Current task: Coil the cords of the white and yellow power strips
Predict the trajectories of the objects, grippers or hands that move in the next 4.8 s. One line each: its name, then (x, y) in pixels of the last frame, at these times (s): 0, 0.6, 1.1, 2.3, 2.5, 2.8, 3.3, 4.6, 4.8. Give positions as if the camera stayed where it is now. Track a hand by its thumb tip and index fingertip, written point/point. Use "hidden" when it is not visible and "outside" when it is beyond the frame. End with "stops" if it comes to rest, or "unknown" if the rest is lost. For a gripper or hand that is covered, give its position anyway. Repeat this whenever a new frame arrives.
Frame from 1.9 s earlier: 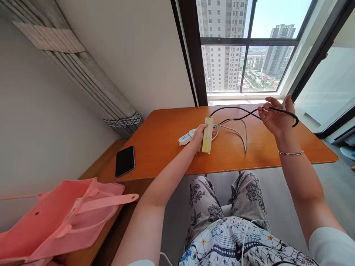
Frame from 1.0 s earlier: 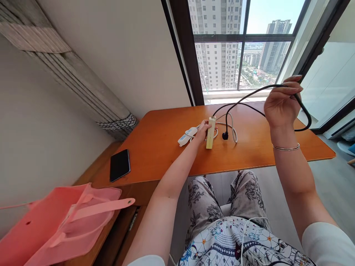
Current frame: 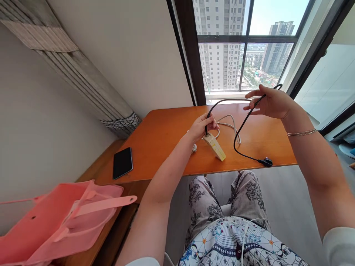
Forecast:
left hand: (214, 117)/(211, 121) (211, 105)/(210, 117) (198, 100)/(206, 113) (224, 109)/(228, 127) unknown
right hand: (255, 81)/(247, 98) (249, 103)/(264, 80) (228, 127)/(227, 120) (217, 141)/(215, 128) (216, 140)/(216, 116) (221, 133)/(222, 115) (230, 135)/(224, 119) (234, 132)/(235, 117) (237, 141)/(236, 129)

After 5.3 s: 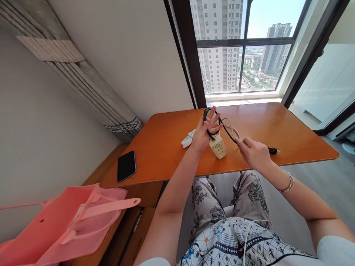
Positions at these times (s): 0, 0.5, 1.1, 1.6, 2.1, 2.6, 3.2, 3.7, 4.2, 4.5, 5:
yellow power strip with black cord: (218, 146) (221, 152) (219, 154) (220, 168) (222, 155) (222, 157) (227, 162) (229, 164) (227, 163) (224, 159) (223, 161)
right hand: (241, 145)/(235, 139) (222, 136)/(219, 134) (230, 130)/(229, 130) (230, 125)/(224, 125) (232, 142)/(227, 130) (225, 154)/(221, 133) (223, 154)/(221, 149) (215, 149)/(225, 145) (216, 146)/(223, 144) (231, 133)/(236, 122) (235, 128)/(230, 132)

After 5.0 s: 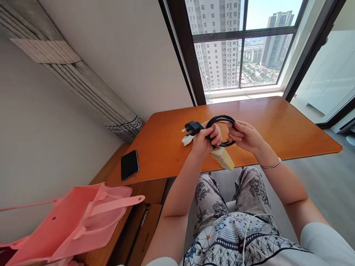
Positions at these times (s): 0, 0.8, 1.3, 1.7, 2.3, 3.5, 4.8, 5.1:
left hand: (216, 129)/(211, 133) (212, 117)/(209, 119) (211, 115)/(209, 120) unknown
right hand: (233, 124)/(229, 128) (240, 125)/(233, 129) (233, 132)/(225, 134) (232, 120)/(225, 126) (233, 122)/(227, 131) (236, 126)/(231, 132) (226, 152)/(225, 145) (226, 167)/(226, 149)

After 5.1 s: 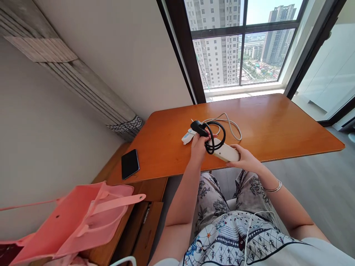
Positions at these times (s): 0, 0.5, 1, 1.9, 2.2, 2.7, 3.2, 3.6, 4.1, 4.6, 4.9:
yellow power strip with black cord: (225, 151) (233, 147) (231, 147) (243, 131) (242, 132) (246, 134) (274, 120) (284, 114) (276, 105) stops
left hand: (209, 137)/(209, 134) (213, 141)/(216, 140) (237, 154)/(241, 167) (233, 151)/(229, 141) (227, 146)/(226, 145) (226, 145)/(227, 148) (222, 138)/(222, 138) (223, 145)/(225, 145) stops
right hand: (226, 166)/(226, 148) (238, 155)/(237, 134) (227, 148)/(224, 149) (245, 126)/(241, 127) (243, 130)/(244, 130) (246, 133)/(240, 135) (276, 119)/(269, 119) (285, 112)/(280, 112) (278, 103)/(273, 106) (273, 104)/(272, 108) (260, 112)/(260, 110)

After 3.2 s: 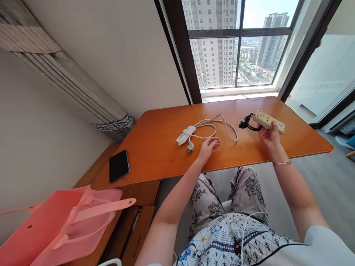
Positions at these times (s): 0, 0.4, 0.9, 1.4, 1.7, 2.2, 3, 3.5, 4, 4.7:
yellow power strip with black cord: (269, 122) (278, 117) (271, 108) stops
left hand: (218, 139)/(218, 139) (219, 147)/(221, 147) (218, 148)/(220, 148) (219, 147)/(220, 149) (218, 148)/(220, 149) (219, 148)/(221, 149) (219, 148)/(221, 149) (219, 148)/(221, 149) (219, 147)/(221, 148) (207, 141)/(209, 138)
right hand: (271, 122)/(264, 121) (279, 115)/(274, 115) (272, 106)/(268, 109) (268, 107)/(267, 111) (255, 114)/(255, 113) (259, 114)/(256, 113) (258, 114)/(258, 113) (257, 117)/(260, 110) (241, 119)/(240, 118) (227, 150)/(223, 146)

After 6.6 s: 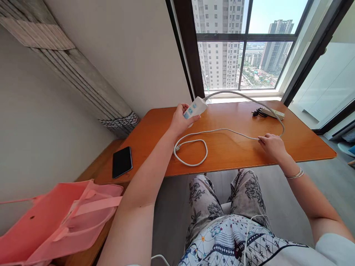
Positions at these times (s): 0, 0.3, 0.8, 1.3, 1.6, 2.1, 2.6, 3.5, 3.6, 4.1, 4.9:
white power strip with white cord: (195, 110) (211, 130) (217, 155) (225, 163) (218, 151) (213, 158) (210, 173) (216, 181) (217, 184) (218, 182) (182, 166)
left hand: (200, 116)/(190, 108) (216, 139)/(211, 130) (218, 157)/(223, 146) (212, 133)/(216, 121) (204, 122)/(209, 107) (226, 143)/(233, 124) (238, 169)/(232, 162) (225, 140)/(223, 150) (224, 139)/(224, 149) (201, 118)/(202, 136) (138, 121)/(145, 129)
right hand: (258, 141)/(256, 141) (256, 130)/(265, 115) (251, 119)/(250, 119) (237, 129)/(233, 127) (235, 145)/(229, 132) (229, 156)/(228, 157) (225, 155)/(217, 144) (244, 150)/(238, 148) (242, 144)/(237, 147) (229, 156)/(225, 155) (294, 110)/(293, 109)

